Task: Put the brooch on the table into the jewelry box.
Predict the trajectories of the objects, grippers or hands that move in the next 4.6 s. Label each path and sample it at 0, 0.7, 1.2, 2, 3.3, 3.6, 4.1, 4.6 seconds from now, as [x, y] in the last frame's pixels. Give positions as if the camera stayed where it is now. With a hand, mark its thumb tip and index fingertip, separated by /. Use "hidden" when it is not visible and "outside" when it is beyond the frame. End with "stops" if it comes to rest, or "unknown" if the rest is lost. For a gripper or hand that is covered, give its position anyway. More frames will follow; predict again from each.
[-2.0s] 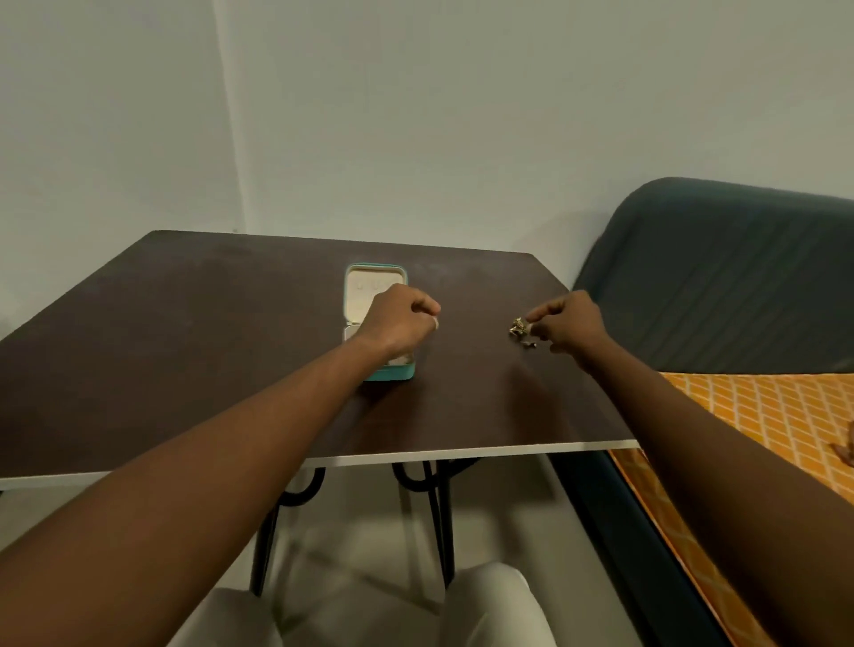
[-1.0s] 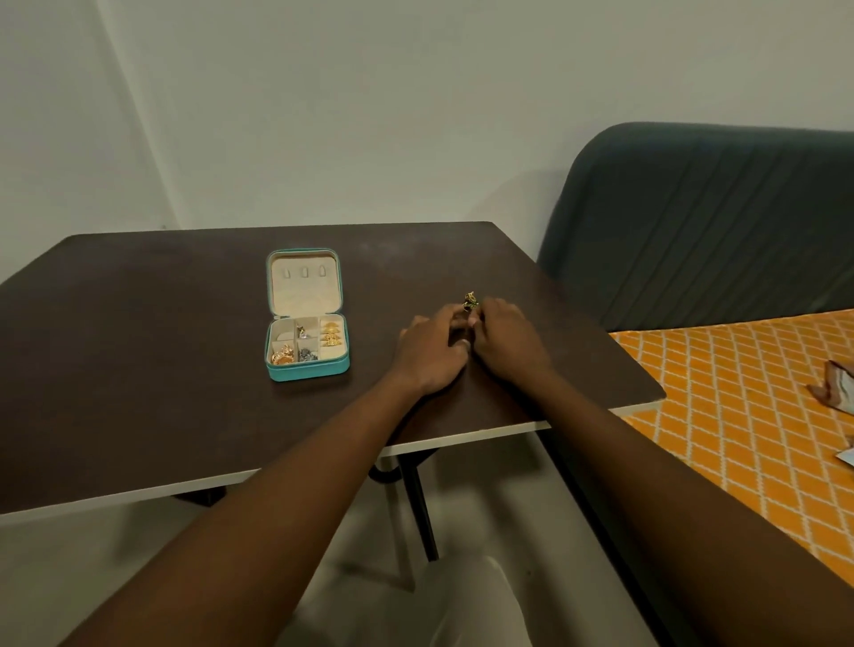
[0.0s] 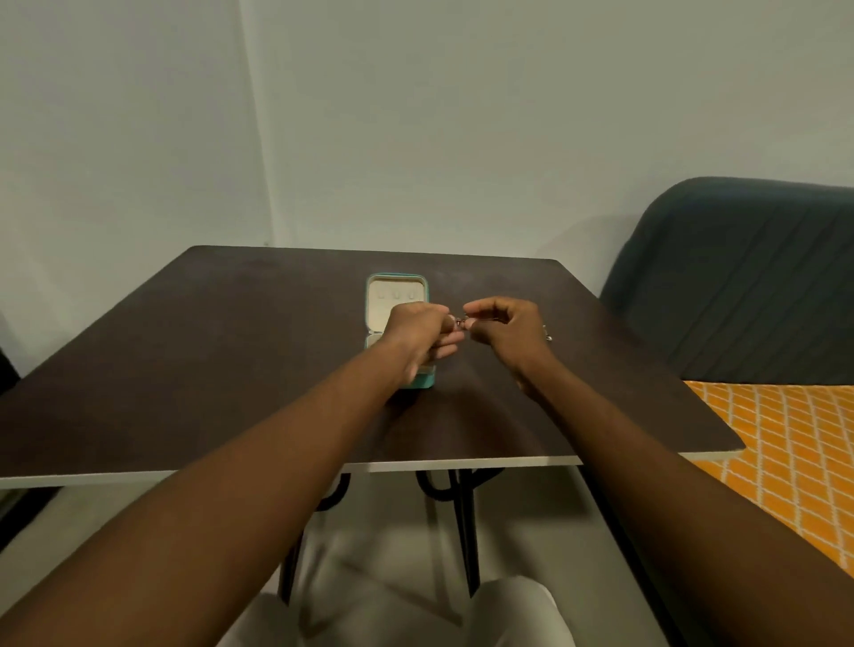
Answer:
small silver jewelry piece: [459, 323] [400, 334] [397, 337] [399, 349] stops
gold and green brooch: [539, 337] [539, 337] [539, 337] [539, 337] [528, 333] [513, 327] [429, 313] [373, 327]
left hand: [445, 325]/[453, 317] [395, 334]/[400, 318] [388, 334]/[397, 331] [503, 334]/[505, 321] [525, 332]/[523, 313] [507, 325]/[512, 308] [421, 312]/[422, 291] [361, 322]/[365, 310]
right hand: [472, 325]/[469, 311] [407, 340]/[405, 333] [403, 336]/[403, 334] [547, 332]/[538, 322] [540, 336]/[530, 328] [518, 337]/[519, 330] [435, 328]/[436, 320] [384, 335]/[384, 330]

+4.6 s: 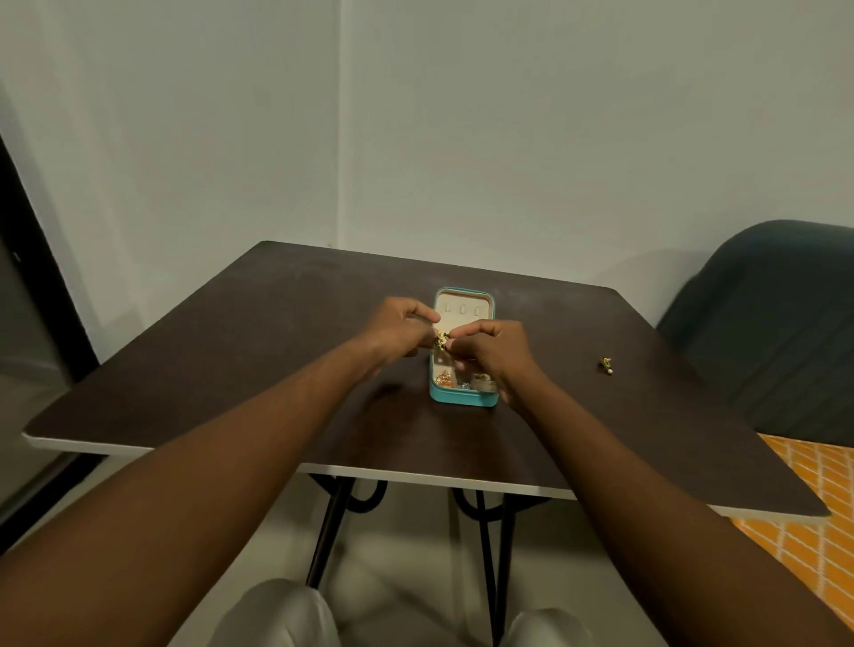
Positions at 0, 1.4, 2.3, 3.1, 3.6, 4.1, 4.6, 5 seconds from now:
gold and green brooch: [442, 340] [438, 355] stops
small gold brooch: [606, 364] [606, 364] [606, 364] [609, 358] [580, 344] [494, 329] [446, 343] [441, 352]
left hand: [433, 335]/[437, 322] [419, 338]/[425, 342] [578, 371]/[573, 353] [602, 372]/[616, 358] [578, 336]/[585, 331] [490, 331]/[494, 320] [439, 345]/[441, 335] [434, 350]/[438, 344]
right hand: [454, 349]/[455, 345] [444, 350]/[443, 354] [616, 377]/[627, 367] [604, 366]/[604, 358] [582, 355]/[581, 336] [506, 331]/[503, 326] [459, 351]/[455, 352] [454, 349]/[449, 359]

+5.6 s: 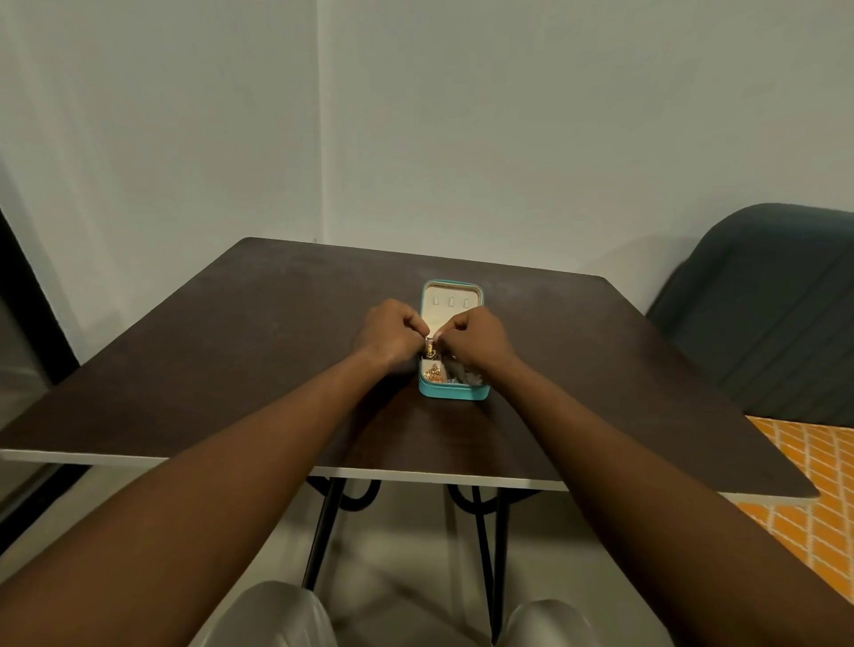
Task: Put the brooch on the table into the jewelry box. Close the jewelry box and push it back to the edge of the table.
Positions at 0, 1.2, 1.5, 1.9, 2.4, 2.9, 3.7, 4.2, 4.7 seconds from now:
turquoise jewelry box: [454, 340] [454, 340] [454, 341] [457, 342] [459, 364] stops
left hand: [419, 340]/[429, 340] [424, 307]/[434, 318] [424, 288]/[443, 303] [406, 285]/[433, 306] [419, 329]/[427, 351] [425, 360]/[426, 351] [415, 341]/[442, 332] [419, 340]/[441, 338] [420, 340]/[439, 339]
right hand: [445, 341]/[441, 347] [494, 331]/[488, 325] [496, 328]/[468, 315] [510, 329]/[486, 314] [510, 371]/[492, 354] [498, 382]/[490, 360] [470, 401]/[484, 352] [461, 396]/[482, 346] [455, 388]/[475, 343]

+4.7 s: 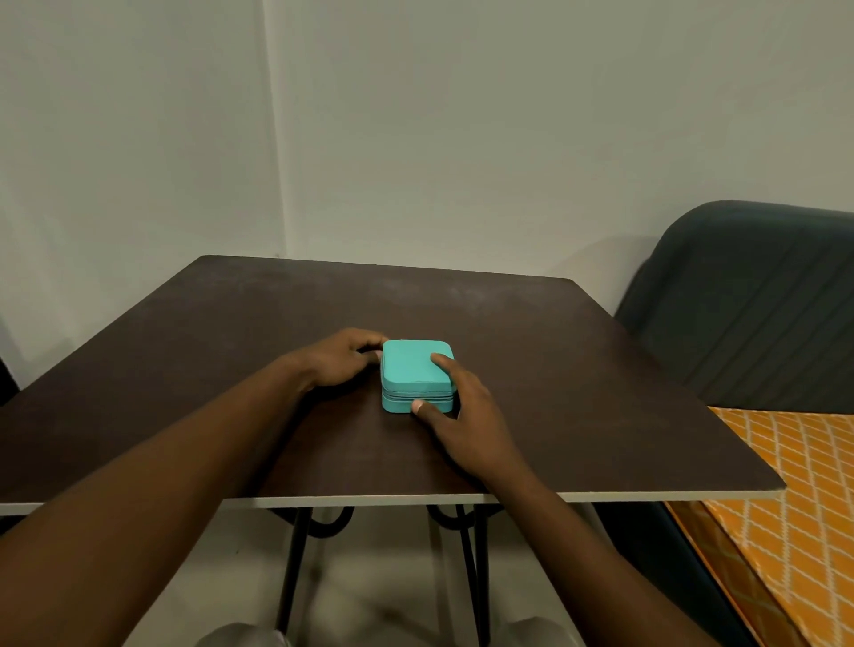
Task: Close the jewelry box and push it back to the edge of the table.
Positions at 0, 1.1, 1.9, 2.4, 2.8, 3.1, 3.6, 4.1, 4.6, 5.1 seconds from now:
left hand: [382, 352]/[403, 350] [368, 350]/[373, 358] [372, 385]/[379, 377] [380, 395]/[386, 385] [411, 402]/[413, 388] [401, 384]/[402, 374] [418, 357]/[386, 330] stops
right hand: [417, 401]/[437, 352] [419, 396]/[439, 351] [415, 392]/[439, 353] [417, 393]/[441, 352] [420, 397]/[438, 353] [427, 416]/[447, 360] [409, 401]/[432, 408] [412, 398]/[430, 399] [427, 404]/[433, 411] [472, 374]/[472, 380]

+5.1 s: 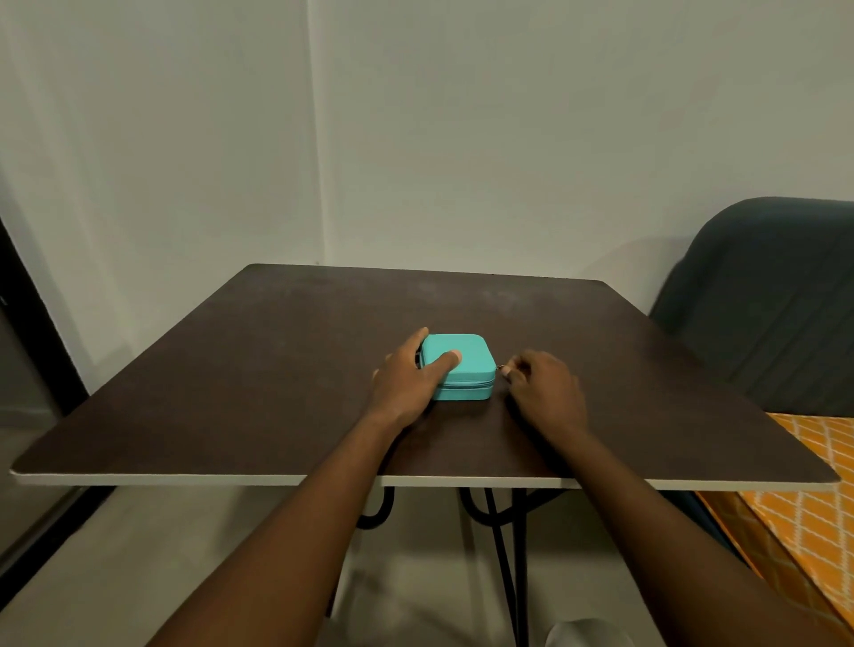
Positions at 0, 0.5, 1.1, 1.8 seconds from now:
left hand: [459, 350]/[427, 328] [457, 350]/[428, 327] [451, 341]/[411, 326] [431, 311]/[447, 329]
right hand: [511, 367]/[511, 373] [487, 340]/[481, 347] [502, 344]/[489, 335] [479, 340]/[473, 330]

